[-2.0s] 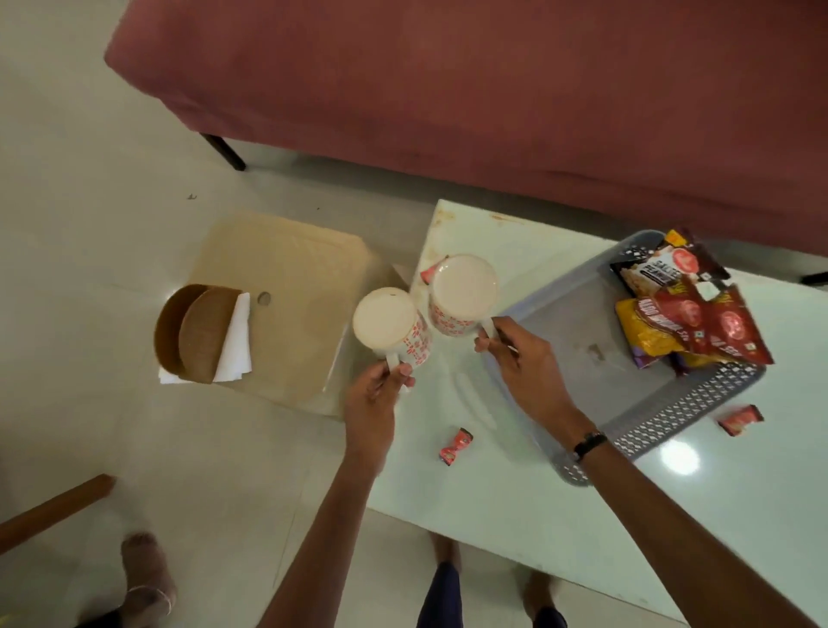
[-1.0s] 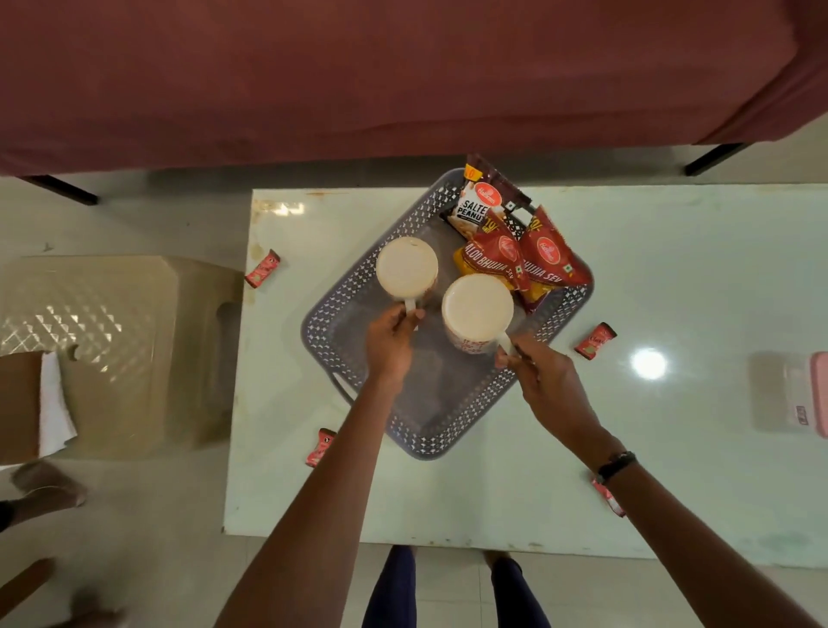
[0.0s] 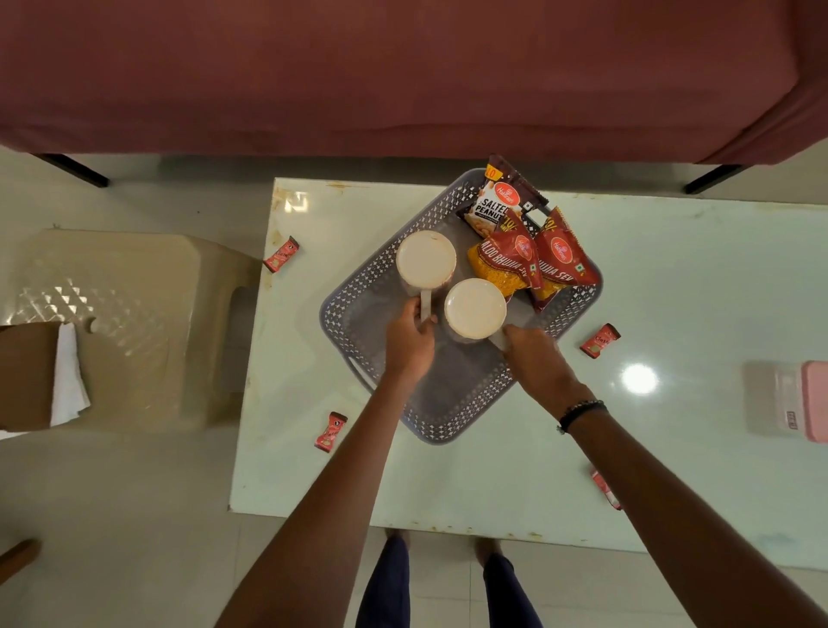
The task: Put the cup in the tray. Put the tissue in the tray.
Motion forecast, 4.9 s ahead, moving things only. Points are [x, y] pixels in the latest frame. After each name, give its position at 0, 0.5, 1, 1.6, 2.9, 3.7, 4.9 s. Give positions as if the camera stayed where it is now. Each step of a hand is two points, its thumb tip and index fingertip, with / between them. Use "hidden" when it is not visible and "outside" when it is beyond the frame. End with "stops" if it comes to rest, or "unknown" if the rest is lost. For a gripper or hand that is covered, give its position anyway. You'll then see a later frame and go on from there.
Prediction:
brown wooden tissue holder: [26, 375] [26, 375] [14, 369] [53, 346] [392, 345] [371, 345] [371, 345]
stack of white tissues: [65, 381] [65, 381] [65, 381] [65, 381] [65, 381] [65, 381] [249, 339]
left hand: [433, 316]/[432, 299] [289, 358]/[289, 338] outside outside [390, 353]/[368, 323] [92, 392]/[53, 369] [228, 362]/[224, 341]
right hand: [512, 347]/[508, 343] [320, 362]/[325, 366] [61, 405]/[61, 417] [76, 365]/[71, 357] [411, 354]/[407, 335] [132, 355]/[123, 351] [254, 341]/[251, 334]

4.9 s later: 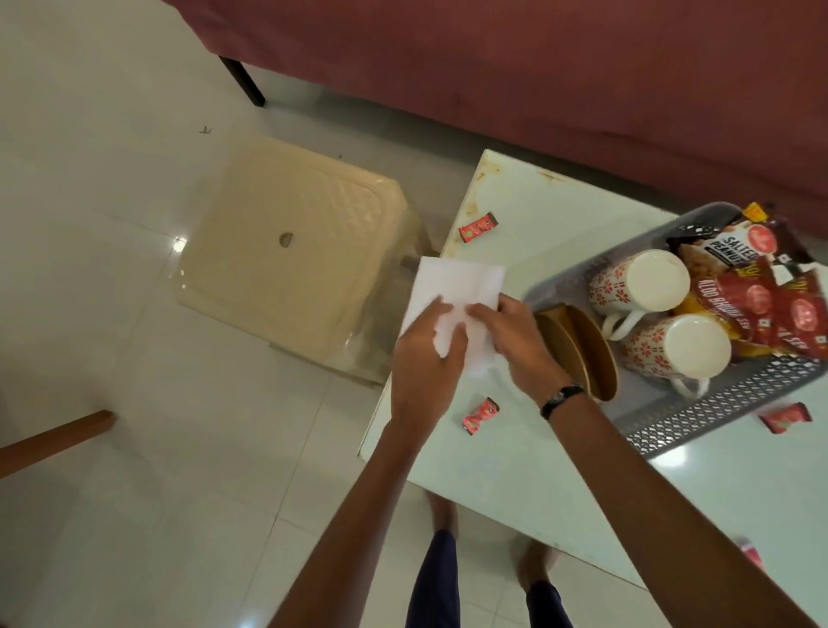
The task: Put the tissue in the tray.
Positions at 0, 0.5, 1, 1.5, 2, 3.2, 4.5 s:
white mug with red floral pattern: [640, 285] [640, 285] [640, 285] [640, 285] [640, 285] [640, 285] [683, 307]
white mug with red floral pattern: [678, 347] [678, 347] [678, 347] [678, 347] [678, 347] [678, 347] [673, 376]
brown wooden tissue holder: [581, 350] [581, 350] [581, 350] [581, 350] [581, 350] [581, 350] [596, 343]
stack of white tissues: [454, 303] [600, 369] [616, 390] [600, 336] [605, 343] [604, 361] [594, 335]
gray perforated plastic tray: [670, 333] [670, 333] [670, 333] [670, 333] [670, 333] [670, 333] [675, 361]
left hand: [459, 322]/[451, 299] [578, 340]/[574, 344] [613, 411]/[604, 401] [599, 357]/[593, 354] [608, 354]/[597, 359] [577, 384]/[536, 355] [553, 351]/[551, 330]
right hand: [467, 307]/[462, 299] [618, 353]/[616, 342] [637, 394]/[646, 380] [616, 341]/[624, 331] [614, 351]/[617, 350] outside/[824, 315] [818, 457]/[809, 438]

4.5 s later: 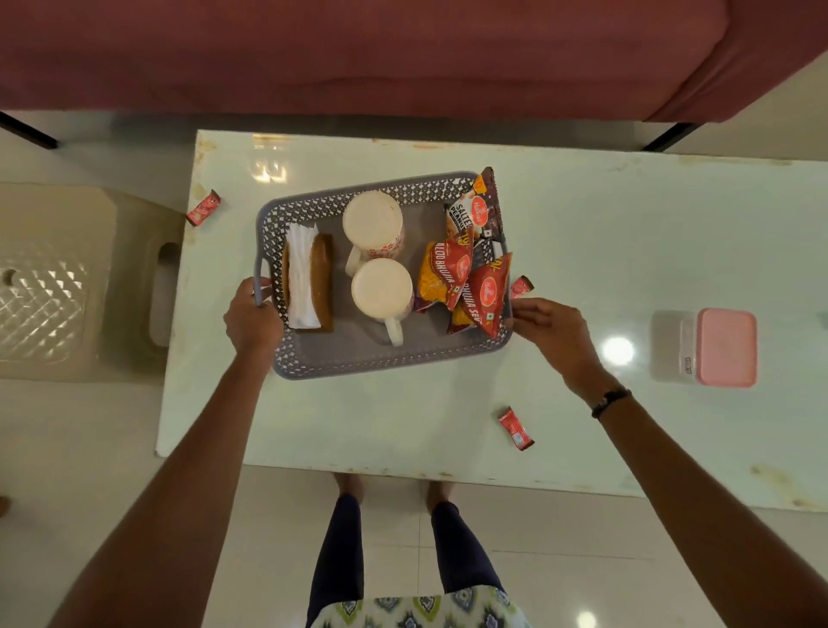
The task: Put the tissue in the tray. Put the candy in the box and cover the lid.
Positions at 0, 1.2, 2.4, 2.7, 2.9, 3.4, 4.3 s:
white mug with red floral pattern: [374, 225] [419, 238] [479, 266] stops
white mug with red floral pattern: [383, 290] [427, 307] [478, 333] stops
brown wooden tissue holder: [314, 282] [358, 298] [406, 309] stops
stack of white tissues: [301, 276] [345, 291] [396, 304] stops
gray perforated plastic tray: [384, 276] [428, 293] [480, 318] stops
left hand: [264, 302]/[268, 283] [310, 321]/[318, 299] [358, 320]/[368, 305] [358, 322]/[366, 304] [357, 322]/[365, 304] [375, 341]/[367, 303] [694, 381]/[666, 368]
right hand: [510, 319]/[508, 305] [552, 306]/[550, 298] [604, 359]/[605, 345] [607, 358]/[605, 347] [608, 359]/[605, 348] [637, 361]/[648, 340] [708, 373]/[739, 327]

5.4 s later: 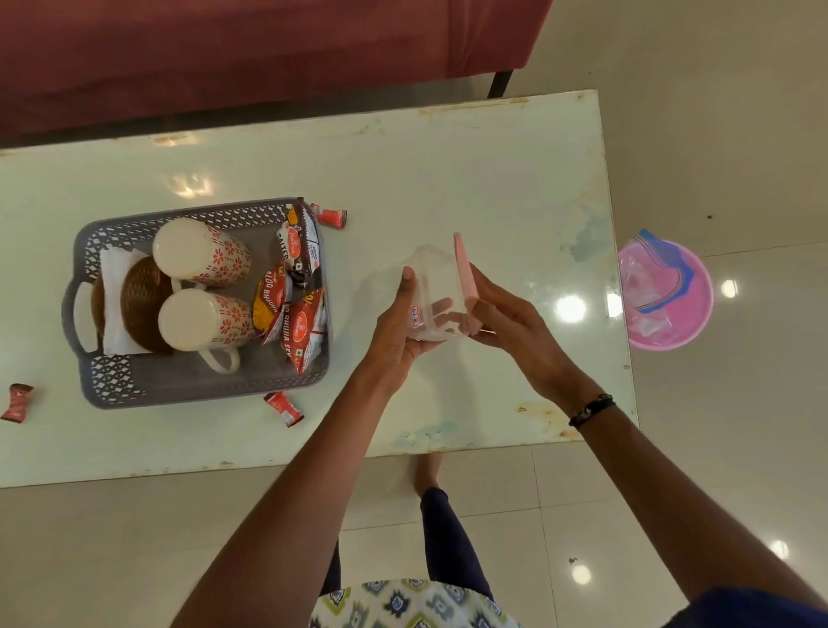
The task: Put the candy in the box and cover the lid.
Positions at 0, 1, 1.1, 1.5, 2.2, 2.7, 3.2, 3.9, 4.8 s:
pink plastic lid: [466, 280] [531, 284] [531, 284] [520, 293] stops
red wrapped candy: [283, 408] [283, 408] [283, 408] [283, 408] [283, 408] [248, 411] [294, 424] [441, 295] [441, 295]
left hand: [421, 276]/[432, 283] [433, 301]/[423, 274] [433, 308]/[422, 275] [431, 316]/[411, 283] [291, 407]/[266, 412] [247, 420]/[254, 424] [279, 434]/[289, 436] [388, 349]/[392, 334] [10, 402]/[18, 393]
right hand: [468, 301]/[460, 261] [554, 295]/[530, 289] [555, 298]/[532, 293] [543, 304]/[547, 296] [347, 404]/[340, 399] [351, 268]/[340, 241] [349, 253]/[346, 253] [447, 299]/[442, 278] outside

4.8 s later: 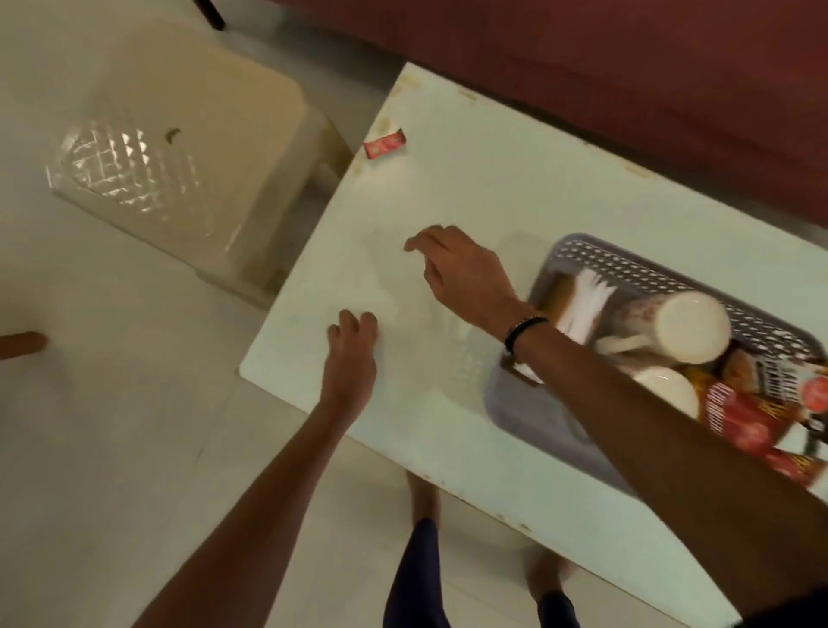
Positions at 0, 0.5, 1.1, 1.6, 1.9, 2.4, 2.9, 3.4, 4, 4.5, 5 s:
small clear plastic box: outside outside outside outside outside outside outside outside outside outside [780, 459]
pink plastic lid: outside outside outside outside outside outside outside outside outside outside [802, 463]
red wrapped candy: [384, 144] [381, 153] [554, 298] outside outside outside outside hidden hidden hidden hidden
red wrapped candy: hidden hidden [491, 319] outside outside outside outside hidden hidden hidden hidden
left hand: [361, 337]/[367, 330] [357, 331]/[366, 331] [505, 309]/[499, 311] outside outside outside outside outside outside outside [800, 539]/[817, 483]
right hand: [437, 263]/[410, 247] [398, 178]/[374, 157] [548, 291]/[538, 277] outside outside outside outside outside outside outside outside

